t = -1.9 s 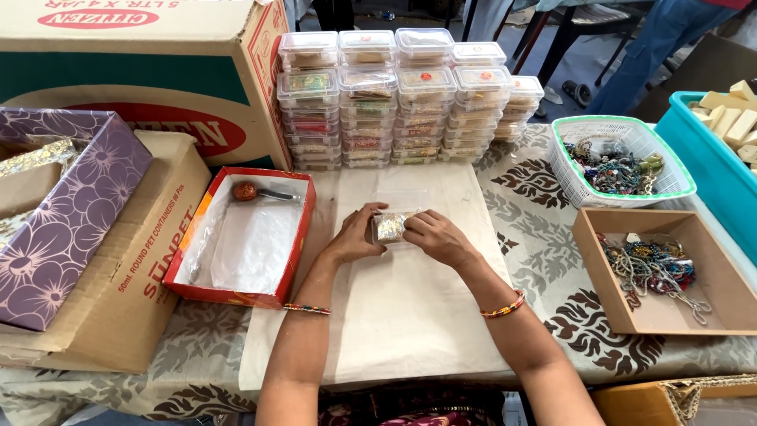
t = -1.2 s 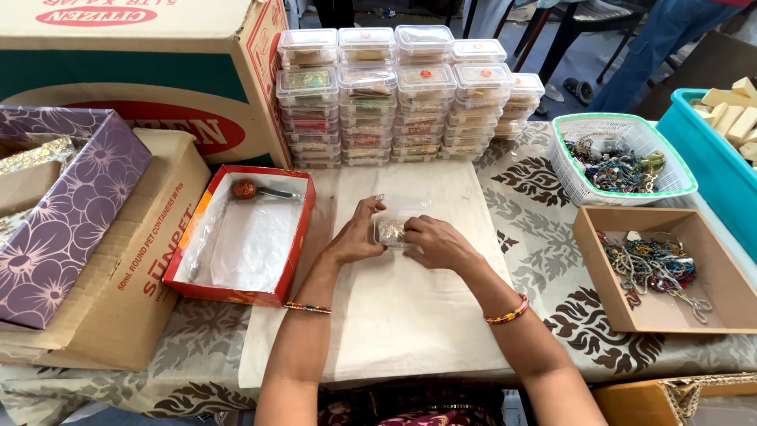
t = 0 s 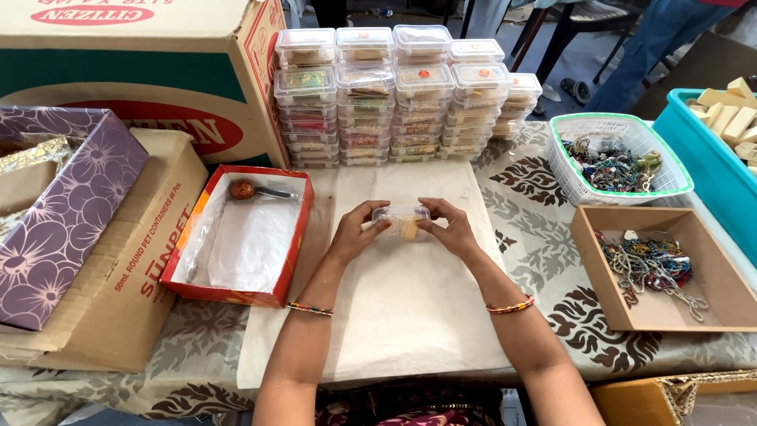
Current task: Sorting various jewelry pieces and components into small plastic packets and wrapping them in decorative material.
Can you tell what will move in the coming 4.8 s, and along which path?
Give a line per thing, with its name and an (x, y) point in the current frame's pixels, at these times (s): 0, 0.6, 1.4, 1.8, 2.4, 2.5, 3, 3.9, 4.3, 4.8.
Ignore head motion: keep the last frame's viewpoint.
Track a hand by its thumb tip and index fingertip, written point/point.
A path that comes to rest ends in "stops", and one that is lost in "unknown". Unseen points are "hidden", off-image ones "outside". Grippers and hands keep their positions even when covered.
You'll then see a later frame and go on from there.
small clear plastic box with gold packet: (401, 221) (401, 225) (513, 156) (503, 139) stops
dark beaded necklace: hidden hidden hidden hidden hidden hidden hidden (454, 228) (380, 227) (374, 225)
pale beaded strand: hidden hidden hidden hidden hidden hidden (655, 233) (473, 179) (420, 210) (406, 204)
left hand: (390, 223)/(388, 205) (390, 225)/(386, 215) (395, 236)/(392, 219) (394, 235)/(392, 218) (395, 239)/(393, 225) (394, 239)/(392, 226) (393, 237)/(391, 225) (411, 239)/(405, 209) (391, 225)/(395, 212) (385, 210)/(383, 203)
right hand: (418, 224)/(419, 201) (418, 222)/(416, 207) (495, 171)/(516, 157) (485, 153)/(502, 141) (635, 220)/(642, 213) (631, 250)/(633, 234) (674, 220)/(685, 210) (489, 131)/(488, 123) (441, 189)/(443, 171) (431, 199)/(432, 191)

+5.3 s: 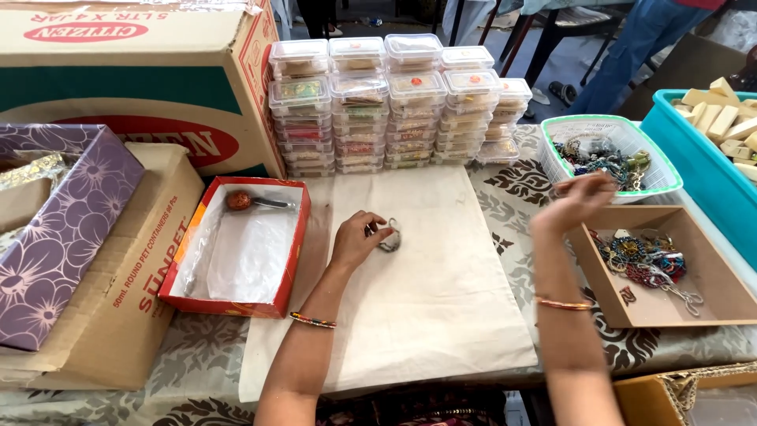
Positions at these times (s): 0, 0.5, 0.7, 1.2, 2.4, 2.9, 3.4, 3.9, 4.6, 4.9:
dark beaded necklace: (388, 238) (381, 236) (380, 238) (382, 230) (390, 231) (388, 236) (375, 213) (380, 211) (381, 221) (379, 220)
pale beaded strand: (479, 228) (574, 247) (618, 256) stops
left hand: (389, 228)/(382, 222) (367, 223)/(376, 215) (373, 225)/(386, 214) (375, 228)/(379, 217) (386, 218)/(394, 222) (381, 218)/(382, 227) (372, 219)/(373, 196) (379, 216)/(384, 204) (385, 228)/(389, 226) (385, 227)/(385, 224)
right hand: (602, 173)/(599, 174) (560, 178)/(571, 164) (415, 214)/(407, 198) (403, 205)/(407, 203) (398, 214)/(402, 212) (394, 219)/(397, 215) (384, 232)/(386, 225) (391, 224)/(395, 220) stops

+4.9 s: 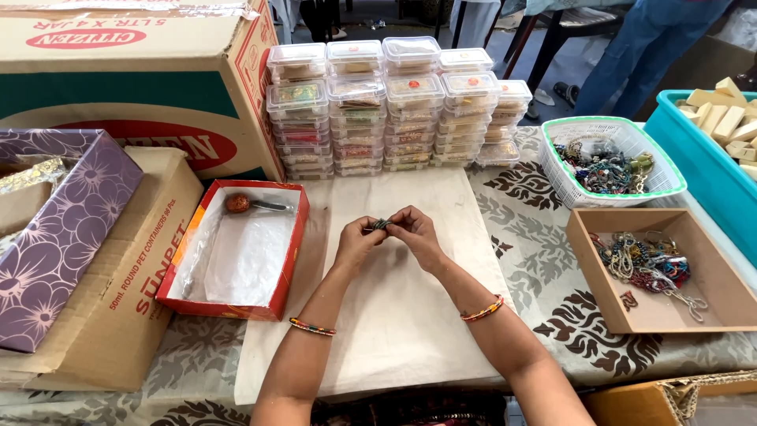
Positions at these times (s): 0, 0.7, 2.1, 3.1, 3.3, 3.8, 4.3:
dark beaded necklace: (378, 224) (389, 228) (420, 207) (412, 207) (416, 195) (417, 198) (407, 196)
left hand: (384, 232)/(385, 228) (358, 204)/(353, 192) (369, 201)/(378, 189) (381, 228)/(383, 222) (385, 226)/(382, 218) (384, 216)/(380, 206) (386, 215)/(385, 210)
right hand: (391, 226)/(393, 220) (396, 220)/(390, 215) (427, 201)/(427, 196) (418, 204)/(419, 198) (422, 190)/(422, 184) (423, 191)/(423, 187) (413, 193)/(414, 186)

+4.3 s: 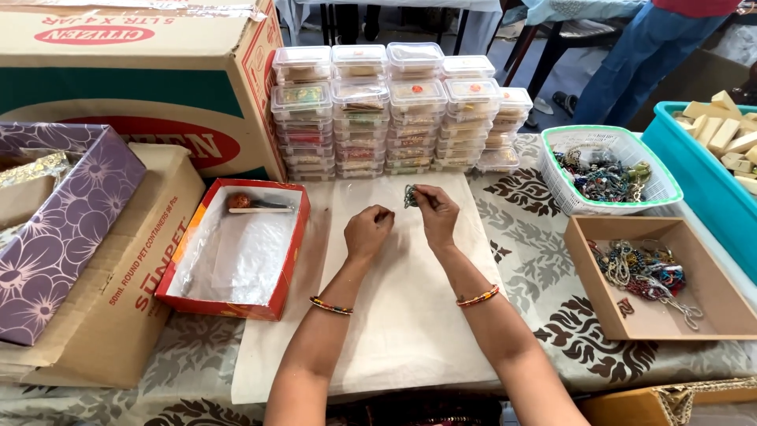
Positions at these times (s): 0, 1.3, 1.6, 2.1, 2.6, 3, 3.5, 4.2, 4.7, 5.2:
dark beaded necklace: (410, 196) (398, 207) (383, 216) (393, 218) (425, 219) (388, 217) (388, 222) (369, 216) (380, 215) (387, 215)
clear plastic bag: (376, 204) (370, 213) (369, 214) (371, 212) (409, 199) (393, 190) (401, 195) (392, 191) (395, 193) (403, 182)
left hand: (389, 215)/(388, 209) (387, 226)/(393, 210) (387, 224)/(391, 196) (376, 212)/(380, 189) (374, 207)/(369, 188) (376, 207)/(384, 197) (387, 217)/(392, 212) (372, 207)/(373, 205) (373, 210)/(380, 199) (381, 224)/(385, 194)
right hand: (416, 193)/(417, 187) (398, 206)/(396, 199) (395, 218)/(394, 215) (389, 228)/(389, 221) (422, 170)/(429, 173) (409, 169)/(411, 168) (419, 198)/(418, 190) (448, 183)/(427, 181) (439, 185)/(437, 177) (452, 172)/(453, 164)

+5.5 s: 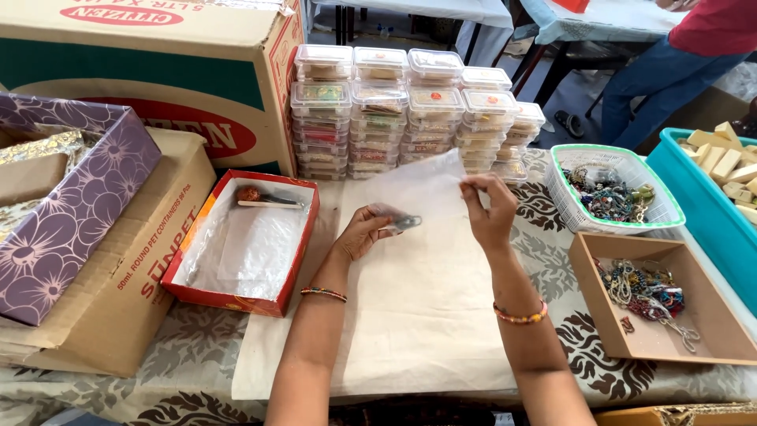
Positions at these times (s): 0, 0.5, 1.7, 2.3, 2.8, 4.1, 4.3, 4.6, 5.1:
dark beaded necklace: (405, 222) (384, 214) (383, 217) (390, 221) (389, 231) (392, 234) stops
clear plastic bag: (416, 192) (411, 190) (417, 216) (419, 208) (419, 213) (408, 228) (408, 232) (405, 234) (409, 228)
left hand: (389, 218)/(395, 210) (383, 209)/(385, 207) (369, 209)/(376, 210) (381, 216)/(377, 209) (383, 223)/(378, 211) (386, 229)/(389, 208) (380, 231)/(385, 222) (385, 229)/(380, 227) (398, 237)/(399, 221)
right hand: (461, 184)/(463, 180) (454, 191)/(456, 187) (452, 212)/(447, 208) (444, 216)/(447, 216) (441, 222)/(446, 205) (420, 232)/(421, 213) (426, 233)/(425, 229) (416, 241)/(422, 240) (416, 224)/(421, 214)

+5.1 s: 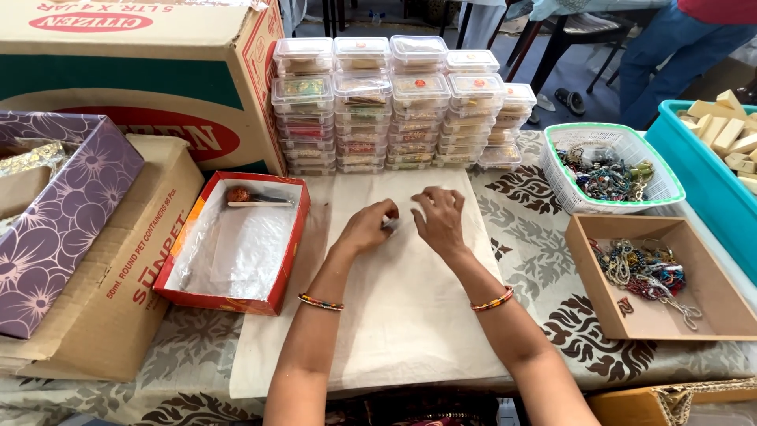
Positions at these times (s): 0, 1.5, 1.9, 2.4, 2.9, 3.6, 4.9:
dark beaded necklace: (389, 222) hidden (402, 214) (401, 230) hidden hidden hidden
clear plastic bag: (403, 220) (404, 232) (409, 197) (401, 226) (400, 223) (401, 208) (410, 211)
left hand: (392, 229)/(392, 214) (392, 214)/(392, 213) (388, 211)/(391, 209) (397, 214)/(394, 212) (387, 214)/(390, 212) (397, 221)/(388, 191) outside
right hand: (410, 216)/(414, 205) (411, 220)/(400, 215) (405, 217)/(400, 211) (408, 212)/(403, 210) (410, 218)/(396, 212) (406, 214)/(410, 192) (409, 215)/(409, 209)

